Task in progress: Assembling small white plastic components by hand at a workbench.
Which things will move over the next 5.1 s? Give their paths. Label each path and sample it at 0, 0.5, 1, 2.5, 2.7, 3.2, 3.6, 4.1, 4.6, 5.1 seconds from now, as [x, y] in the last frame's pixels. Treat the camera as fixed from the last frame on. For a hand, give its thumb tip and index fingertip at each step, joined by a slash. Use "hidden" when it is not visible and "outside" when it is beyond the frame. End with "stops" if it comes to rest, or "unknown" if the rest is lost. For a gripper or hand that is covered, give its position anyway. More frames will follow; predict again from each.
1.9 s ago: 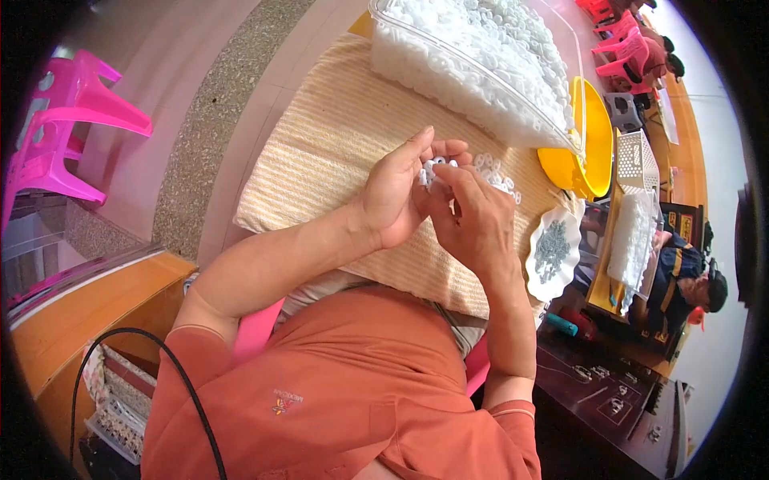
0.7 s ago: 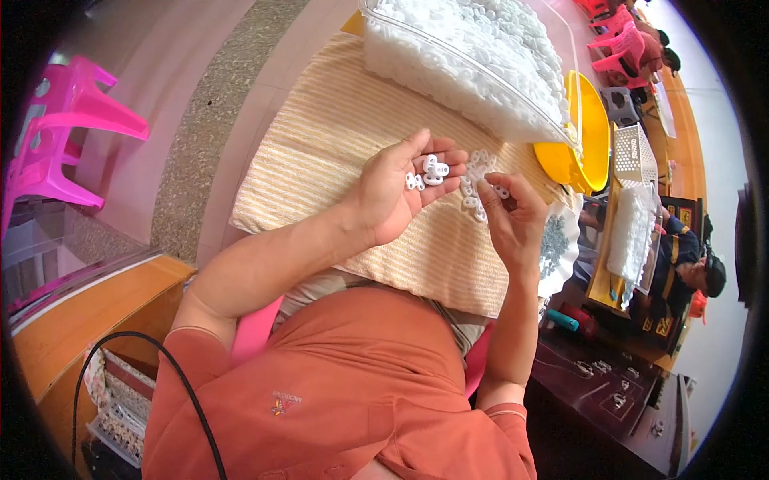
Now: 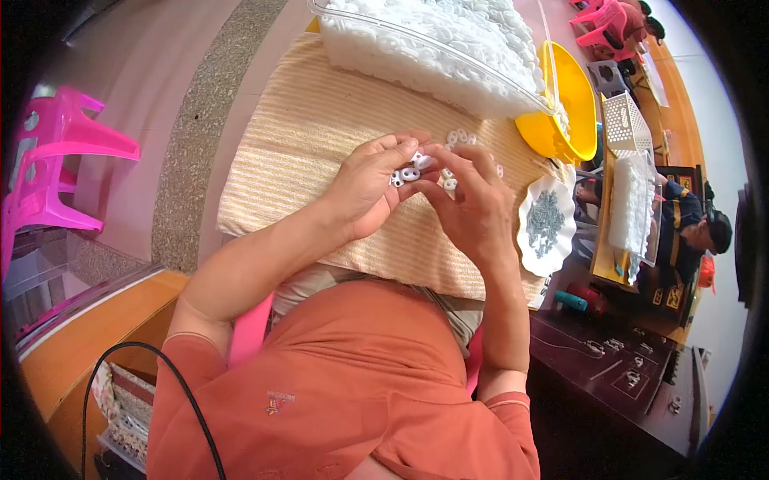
small white plastic piece: hidden [413, 162] [418, 155] [428, 156] [434, 151] hidden hidden hidden hidden hidden
left hand: [409, 141]/[423, 139] [407, 144]/[429, 146] [406, 138]/[428, 149] [414, 143]/[429, 150] [423, 151]/[432, 152] [417, 150]/[425, 150] [415, 144]/[427, 150] [411, 146]/[430, 154] [410, 141]/[428, 151] [407, 140]/[430, 151]
right hand: [430, 183]/[441, 152] [419, 176]/[421, 154] [428, 169]/[423, 151] [443, 152]/[439, 153] [444, 153]/[442, 152] [425, 172]/[426, 161] [432, 172]/[432, 155] [438, 181]/[430, 165] [466, 173]/[469, 168] [424, 185]/[419, 169]

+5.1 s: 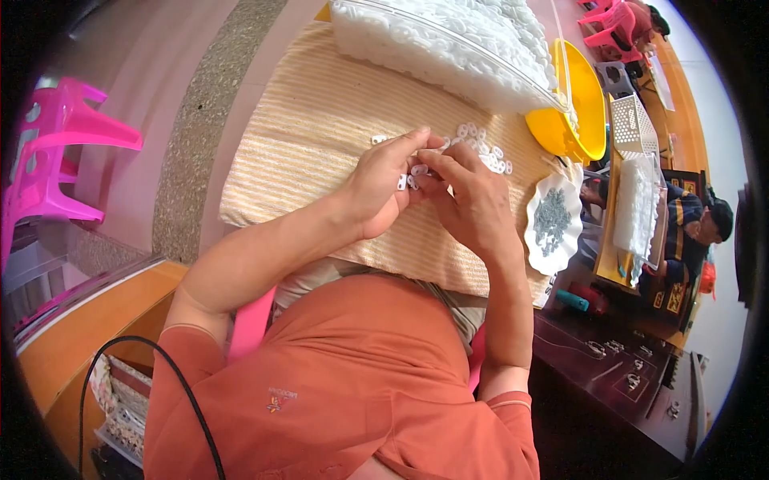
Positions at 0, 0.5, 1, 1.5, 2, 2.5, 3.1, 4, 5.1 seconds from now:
handful of small white plastic parts: [411, 178] [415, 178] [397, 148] hidden hidden hidden [394, 147] hidden hidden
handful of small white plastic parts: hidden hidden hidden hidden hidden hidden hidden [491, 34] [476, 9]
left hand: [418, 132]/[440, 144] [421, 133]/[444, 145] [410, 114]/[422, 122] [448, 156]/[449, 162] [443, 150]/[442, 159] [424, 127]/[423, 131] [392, 83]/[413, 102] [401, 95]/[418, 118] [412, 101]/[420, 122]
right hand: [434, 179]/[429, 162] [442, 167]/[440, 158] [485, 164]/[488, 160] [464, 165]/[458, 154] [471, 162]/[464, 154] [483, 168]/[486, 158] [493, 171]/[496, 160] [487, 40]/[477, 19] [459, 10]/[466, 8]

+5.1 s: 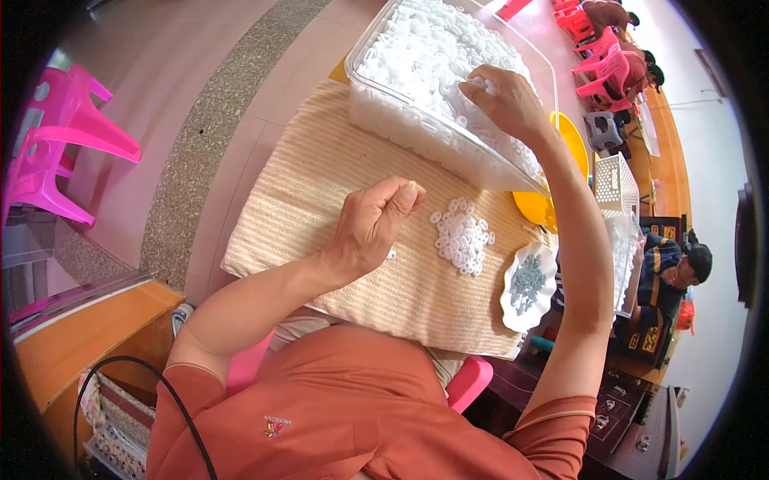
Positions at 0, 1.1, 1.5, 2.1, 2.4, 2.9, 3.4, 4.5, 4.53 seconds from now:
handful of small white plastic parts: [483, 85] [417, 214] [405, 226] [406, 234] [404, 240] [404, 229] hidden hidden hidden
left hand: [415, 187]/[418, 200] [396, 174]/[426, 204] [396, 186]/[414, 208] [410, 196]/[422, 208] [413, 199]/[428, 215] [402, 193]/[428, 206] unknown
right hand: [468, 86]/[474, 82] [411, 223]/[417, 197] [397, 228]/[408, 209] [397, 237]/[415, 215] [415, 223]/[426, 214] [460, 208]/[459, 202] [468, 223]/[462, 209] [469, 237]/[467, 222] [468, 237]/[467, 222]

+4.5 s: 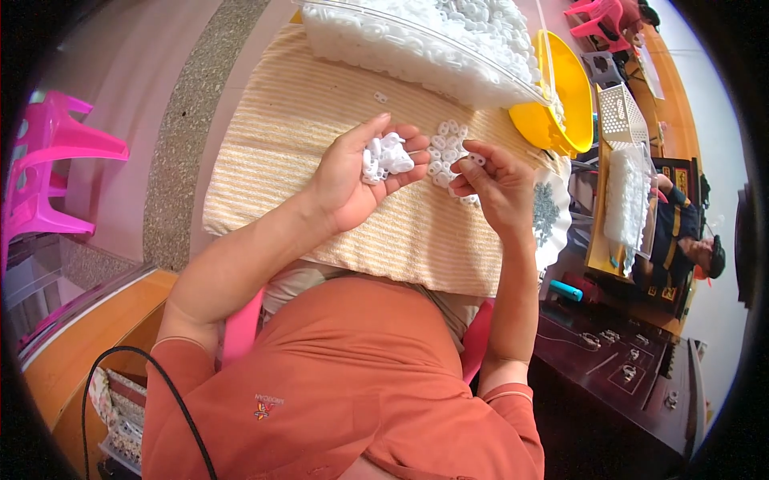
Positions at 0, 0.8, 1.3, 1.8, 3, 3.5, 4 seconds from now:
handful of small white plastic parts: hidden [335, 111] [337, 112] [362, 133] [380, 158] stops
small white plastic piece: hidden [392, 133] [424, 142] hidden hidden hidden hidden
right hand: [464, 162]/[461, 147] [391, 141]/[385, 123] [435, 151]/[433, 139] [443, 150]/[446, 137] [420, 170]/[426, 150] [395, 174]/[403, 159] [406, 169]/[411, 160]

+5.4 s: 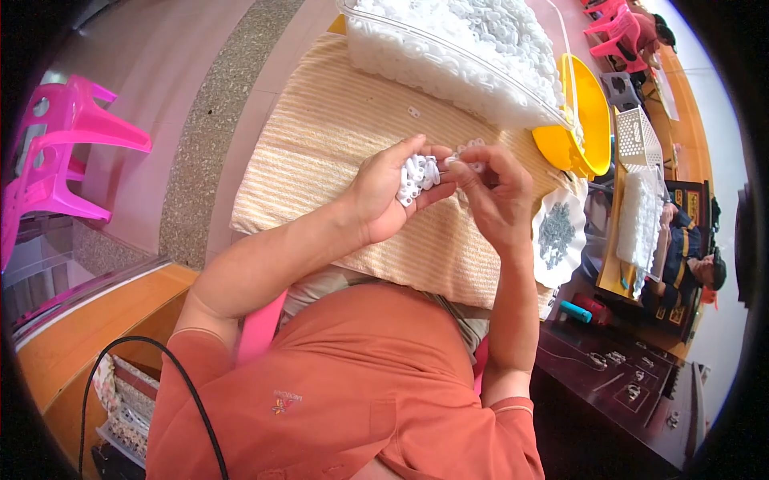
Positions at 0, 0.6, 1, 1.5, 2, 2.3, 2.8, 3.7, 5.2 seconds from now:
right hand: [454, 168]/[463, 163] [472, 179]/[476, 166] [436, 179]/[437, 165] [440, 180]/[442, 169] [457, 177]/[457, 168] [456, 183]/[450, 171] [450, 192]/[446, 175] [470, 188]/[473, 174] [426, 184]/[424, 169]

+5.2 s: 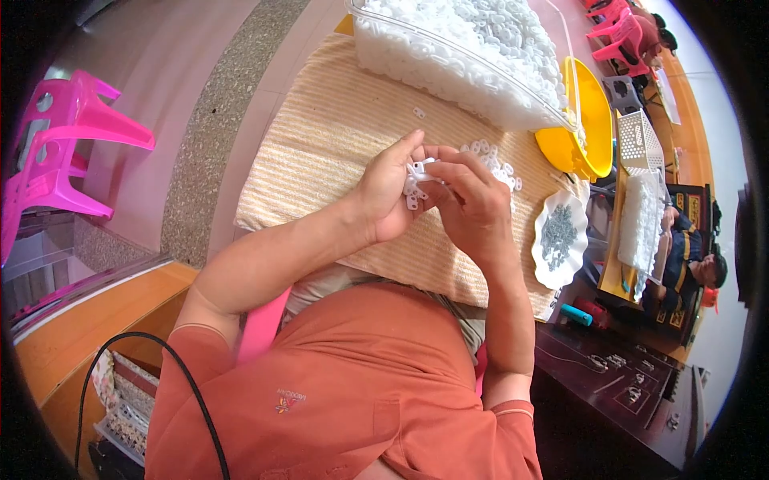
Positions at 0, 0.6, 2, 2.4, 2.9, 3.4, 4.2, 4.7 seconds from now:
left hand: [415, 135]/[451, 153] [415, 130]/[450, 150] [420, 132]/[450, 151] [426, 139]/[453, 158] stops
right hand: [432, 184]/[431, 169] [487, 185]/[491, 178] [484, 185]/[492, 179] [469, 186]/[470, 170] [453, 175]/[445, 159] [447, 205]/[433, 192] [433, 201]/[432, 189] [438, 194]/[438, 181]

